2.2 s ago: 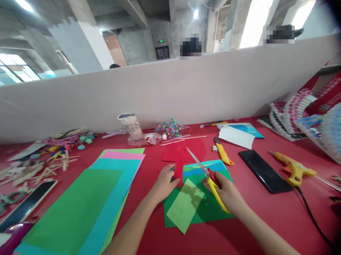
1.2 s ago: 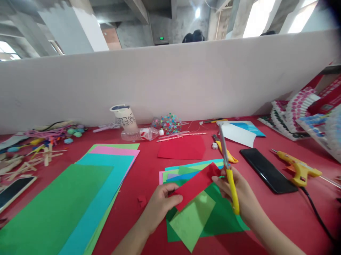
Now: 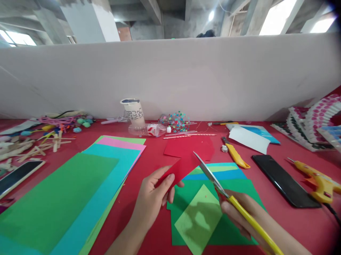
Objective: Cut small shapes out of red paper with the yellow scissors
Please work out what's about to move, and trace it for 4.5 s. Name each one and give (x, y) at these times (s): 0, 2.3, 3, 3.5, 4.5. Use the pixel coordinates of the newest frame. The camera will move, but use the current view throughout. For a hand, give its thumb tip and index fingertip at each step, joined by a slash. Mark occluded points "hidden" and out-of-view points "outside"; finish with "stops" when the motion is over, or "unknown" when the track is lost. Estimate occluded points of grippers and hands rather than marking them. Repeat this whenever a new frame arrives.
yellow-handled scissors: (229, 198) (217, 201) (218, 200) (218, 200) (222, 178)
red paper strip: (180, 171) (179, 173) (182, 171) (183, 178) (196, 201)
left hand: (175, 174)/(177, 176) (172, 179)/(175, 178) (172, 179)/(176, 175) (176, 183)/(181, 182) (183, 210)/(192, 199)
right hand: (219, 200)/(231, 214) (216, 203)/(226, 219) (215, 204)/(229, 220) (210, 200)/(227, 220) (228, 179)/(230, 173)

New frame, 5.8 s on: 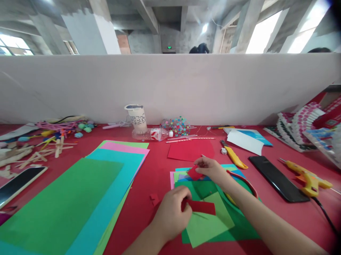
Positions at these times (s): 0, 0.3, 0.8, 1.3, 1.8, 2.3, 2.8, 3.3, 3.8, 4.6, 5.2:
red paper strip: (200, 207) (203, 212) (210, 211) stops
small red paper square: (194, 173) (190, 177) (182, 184) (187, 185) stops
pink patterned pencil: (178, 141) (178, 141) (178, 141) (183, 134) (220, 190) (218, 181) stops
left hand: (183, 206)/(190, 205) (189, 213)/(195, 213) (193, 203)/(196, 209) (192, 207)/(197, 206) (195, 217)/(200, 208) (200, 217)/(199, 209) (198, 214)/(200, 210) stops
right hand: (192, 169)/(191, 165) (184, 163)/(183, 159) (183, 153)/(182, 150) (184, 146)/(184, 141) (197, 178)/(191, 178) (198, 184)/(200, 186) (199, 185)/(201, 188) (199, 184)/(201, 186) (198, 181)/(201, 184) (203, 185)/(204, 186) (201, 185)/(203, 187)

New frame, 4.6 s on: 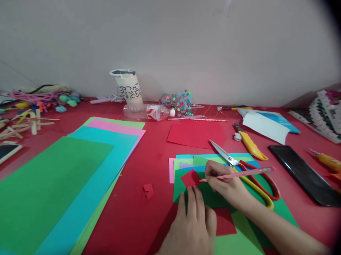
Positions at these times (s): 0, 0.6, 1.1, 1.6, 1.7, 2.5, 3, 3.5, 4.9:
pink patterned pencil: (236, 175) (236, 177) (234, 182) (237, 182) (238, 183) (241, 181) (239, 186) stops
right hand: (210, 179)/(212, 182) (208, 179)/(210, 184) (203, 179)/(206, 185) (205, 178)/(209, 185) (206, 178)/(210, 183) (208, 179)/(213, 183) (205, 182)/(210, 188) stops

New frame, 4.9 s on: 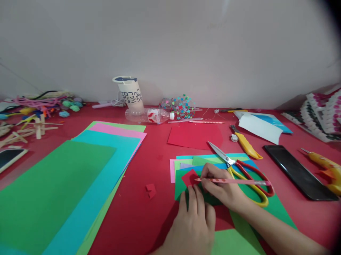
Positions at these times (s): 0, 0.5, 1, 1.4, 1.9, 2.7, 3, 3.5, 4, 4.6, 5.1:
yellow-handled scissors: (240, 170) (240, 170) (240, 170) (240, 170) (240, 170) (240, 170) (240, 170) (240, 170) (240, 170) (227, 163) (228, 163)
red paper strip: (223, 218) (223, 218) (223, 218) (223, 218) (223, 218) (223, 218) (223, 218) (212, 204) (180, 167) (181, 172) (188, 182)
small red paper square: (190, 178) (190, 178) (190, 178) (190, 178) (190, 178) (190, 178) (190, 178) (190, 178) (192, 179) (206, 182) (206, 182)
pink patterned pencil: (232, 181) (232, 181) (232, 181) (232, 181) (234, 181) (238, 191) (221, 194) (187, 150) (197, 152) stops
left hand: (205, 214)/(203, 204) (204, 212)/(204, 204) (205, 212)/(204, 204) (204, 212)/(204, 204) (204, 213)/(204, 205) (204, 213)/(203, 205) (202, 212)/(202, 204) (195, 202)/(201, 199) (176, 161)/(174, 164) (179, 172)/(179, 168) (187, 178)/(185, 179)
right hand: (204, 180)/(206, 184) (204, 181)/(207, 185) (204, 181)/(207, 185) (204, 182)/(207, 186) (207, 181)/(209, 184) (206, 169)/(201, 171) (205, 170)/(198, 165) (200, 153)/(199, 148) (195, 182)/(192, 171) (225, 168)/(224, 163) (237, 169)/(237, 162)

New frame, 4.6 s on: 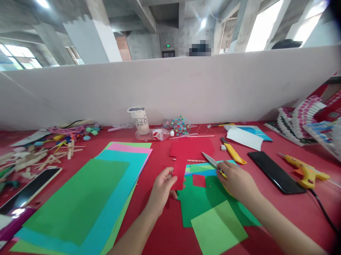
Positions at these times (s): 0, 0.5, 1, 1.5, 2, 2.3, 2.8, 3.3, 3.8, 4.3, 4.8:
yellow-handled scissors: (220, 169) (223, 171) (224, 172) (222, 187) (221, 204) (221, 204) (223, 203) (224, 202) (222, 201) (223, 194) (223, 204)
red paper strip: (180, 174) (185, 180) (188, 183) (177, 176) (178, 177) (179, 179) (179, 180) (179, 181) (181, 185) (177, 176) (179, 176)
left hand: (179, 175)/(179, 173) (184, 179)/(183, 180) (188, 182)/(187, 181) (178, 173)/(179, 178) (179, 175)/(181, 183) (181, 177)/(185, 183) (181, 177)/(184, 185) (182, 177)/(184, 186) (185, 180)/(188, 188) (181, 176)/(181, 176) (183, 180)/(186, 182)
right hand: (216, 173)/(216, 169) (228, 174)/(228, 168) (223, 175)/(226, 174) (215, 195)/(220, 198) (215, 216)/(219, 216) (212, 214)/(218, 221) (211, 212)/(224, 221) (213, 209)/(227, 217) (213, 210)/(227, 218) (216, 206)/(225, 210) (215, 219)/(221, 218)

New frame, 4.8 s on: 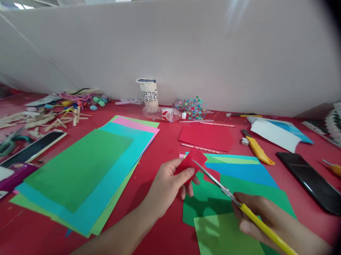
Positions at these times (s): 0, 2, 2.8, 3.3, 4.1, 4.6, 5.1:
yellow-handled scissors: (240, 205) (241, 198) (236, 206) (238, 206) (233, 203) (238, 184) (244, 179)
red paper strip: (191, 164) (185, 159) (190, 162) (191, 163) (194, 174) (207, 182) (217, 178)
left hand: (195, 169)/(197, 171) (190, 161)/(187, 161) (194, 166)/(194, 168) (196, 169)/(195, 170) (202, 176)/(201, 178) (211, 183)/(207, 186) (218, 181)/(212, 186)
right hand: (231, 224)/(237, 222) (234, 215)/(244, 220) (224, 220)/(237, 227) (228, 218)/(236, 224) (223, 215)/(241, 227) (222, 188)/(234, 200) (226, 181)/(234, 195)

